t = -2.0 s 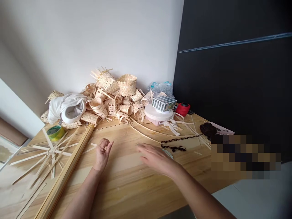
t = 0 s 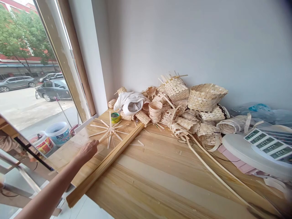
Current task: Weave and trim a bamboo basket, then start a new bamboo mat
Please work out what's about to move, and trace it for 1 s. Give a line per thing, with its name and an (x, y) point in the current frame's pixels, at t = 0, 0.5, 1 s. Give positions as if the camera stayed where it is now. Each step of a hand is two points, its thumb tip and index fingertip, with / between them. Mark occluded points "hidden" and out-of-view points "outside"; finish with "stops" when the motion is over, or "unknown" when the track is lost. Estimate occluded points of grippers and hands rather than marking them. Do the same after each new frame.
pale bamboo strip: (91, 150) (145, 155) (189, 132)
left hand: (94, 147)/(98, 147) (136, 168)/(133, 160) (186, 154)/(172, 147)

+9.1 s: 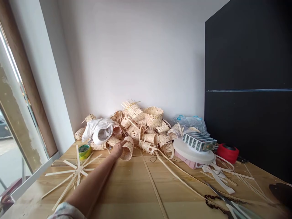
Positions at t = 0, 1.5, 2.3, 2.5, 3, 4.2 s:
small woven bamboo basket: (127, 148) (118, 122) stops
bundle of long bamboo strips: hidden (88, 206) (84, 218) outside outside outside
left hand: (123, 146)/(127, 141) (104, 143)/(108, 142) outside outside outside outside

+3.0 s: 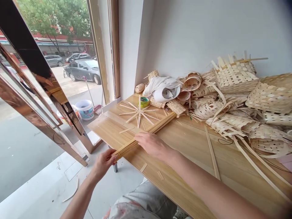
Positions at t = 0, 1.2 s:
right hand: (139, 141)/(137, 145) (137, 135)/(136, 138)

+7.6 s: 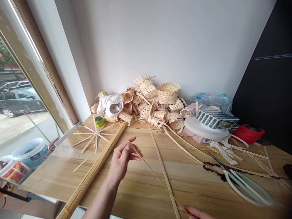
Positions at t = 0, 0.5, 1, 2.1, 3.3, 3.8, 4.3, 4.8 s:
yellow bamboo strip: (154, 175) (157, 179) (166, 183) (186, 188) (163, 174) (156, 172) (155, 178) (155, 179)
yellow bamboo strip: hidden hidden (165, 175) (265, 162) outside stops
left hand: (131, 144)/(137, 139) (134, 148)/(135, 138) (166, 172)/(161, 167) (144, 140)/(142, 132) unknown

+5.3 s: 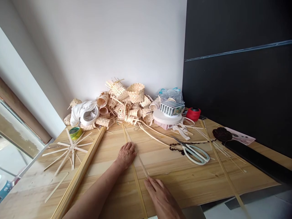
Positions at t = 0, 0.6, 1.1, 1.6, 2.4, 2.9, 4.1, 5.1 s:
pale bamboo strip: (143, 167) (141, 164) (139, 162) (136, 162) (133, 166) stops
bundle of long bamboo strips: (82, 170) (82, 170) (82, 170) (82, 170) (82, 170) (82, 170) outside outside
yellow bamboo strip: (136, 175) (135, 172) (135, 172) (134, 172) (129, 172) stops
left hand: (135, 153)/(135, 145) (136, 152)/(135, 145) (135, 154)/(134, 146) (133, 152)/(134, 146) (132, 153)/(133, 145) (55, 207)/(57, 198) outside outside
right hand: (156, 192)/(143, 180) (152, 183)/(141, 173) (144, 178)/(137, 168) (138, 174)/(135, 168) (142, 178)/(135, 169) (143, 176)/(138, 169) (54, 210)/(48, 217) (57, 201)/(57, 207)

